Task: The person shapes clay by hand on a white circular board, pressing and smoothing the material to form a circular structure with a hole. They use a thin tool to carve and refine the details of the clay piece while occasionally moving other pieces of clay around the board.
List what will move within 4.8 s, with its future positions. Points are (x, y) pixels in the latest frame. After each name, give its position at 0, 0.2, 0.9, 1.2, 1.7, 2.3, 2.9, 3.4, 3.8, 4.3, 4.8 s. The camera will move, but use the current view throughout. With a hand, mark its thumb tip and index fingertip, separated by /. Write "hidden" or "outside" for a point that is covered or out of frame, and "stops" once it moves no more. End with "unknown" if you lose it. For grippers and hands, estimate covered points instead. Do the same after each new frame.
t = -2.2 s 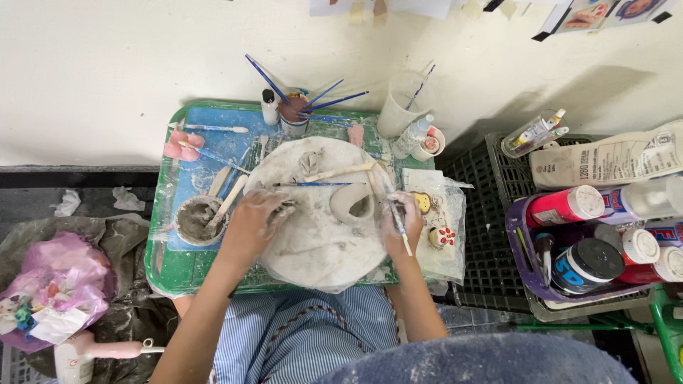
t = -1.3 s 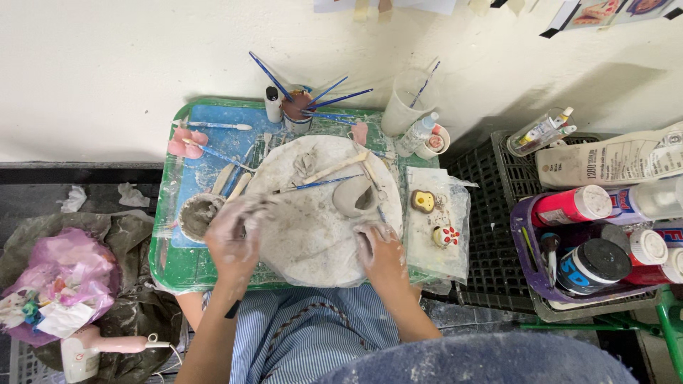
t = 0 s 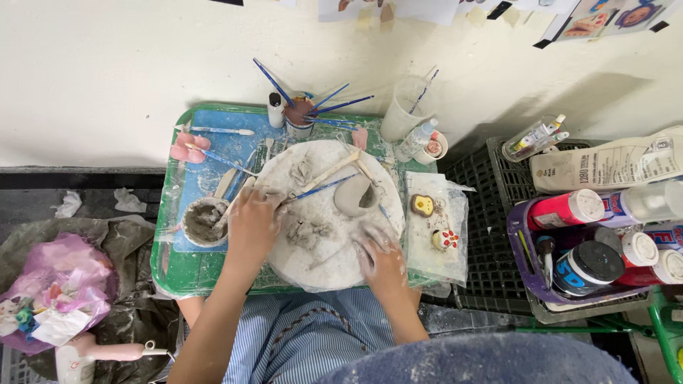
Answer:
blue paintbrush: (321, 188) (321, 188) (292, 179) (315, 164) (437, 73) (426, 91) stops
flat wooden modeling tool: (332, 171) (332, 171) (332, 171) (332, 171) (332, 171) (332, 171) (327, 176) (366, 176) stops
large rough clay lump: (306, 231) (306, 231) (306, 231) (306, 231) (315, 230) hidden hidden hidden hidden (310, 168) (310, 168)
left hand: (279, 211)/(278, 196) (280, 211)/(272, 201) (270, 202)/(264, 195) (288, 194)/(281, 187) (315, 242)/(316, 215) (304, 225)/(296, 205) (308, 242)/(308, 212) (319, 201)/(315, 176) (344, 219)/(349, 203) (295, 218)/(293, 195) (358, 238)/(343, 195)
right hand: (360, 251)/(358, 236) (360, 239)/(357, 227) (309, 183)/(289, 172) (319, 183)/(295, 175) (420, 74)/(428, 74) (399, 187)/(394, 173) (344, 150)/(349, 146) (382, 127)/(385, 114) (375, 219)/(368, 207) (424, 221)/(453, 194) (388, 201)/(375, 183)

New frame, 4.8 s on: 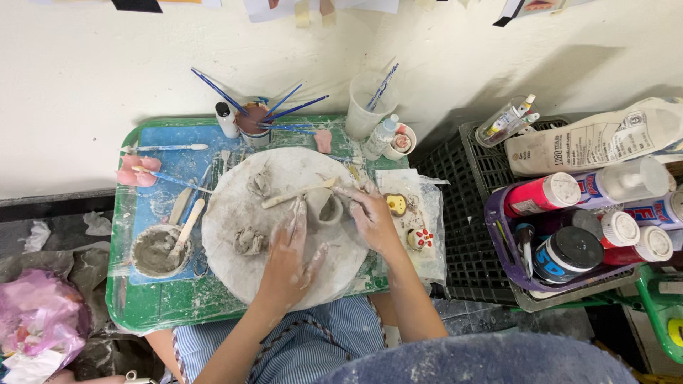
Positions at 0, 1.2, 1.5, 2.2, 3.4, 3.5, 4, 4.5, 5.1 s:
hollow clay vessel: (324, 207) (293, 243) (290, 246) (290, 247) (290, 248) (289, 248) (288, 248) (295, 244) (295, 244)
left hand: (324, 249)/(303, 206) (309, 271)/(302, 249) (309, 272)/(301, 252) (303, 272)/(299, 253) (304, 274)/(301, 255) (302, 273)/(299, 254) (305, 278)/(298, 256) (292, 273)/(281, 256) (255, 217)/(251, 196)
right hand: (354, 205)/(338, 188) (339, 273)/(333, 244) (332, 277)/(320, 254) (331, 278)/(316, 256) (339, 274)/(334, 257) (337, 276)/(327, 256) (328, 276)/(319, 253) (343, 254)/(338, 243) (337, 235)/(335, 217)

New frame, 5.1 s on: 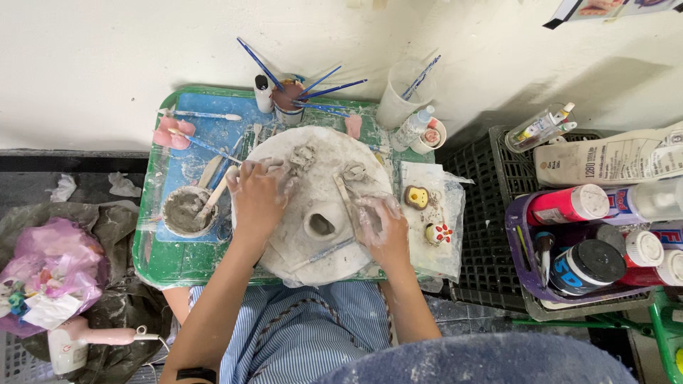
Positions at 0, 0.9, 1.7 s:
left hand: (286, 190)/(285, 170) (279, 189)/(278, 176) (319, 243)/(324, 226)
right hand: (365, 219)/(364, 200) (363, 213)/(363, 205) (371, 225)/(369, 217)

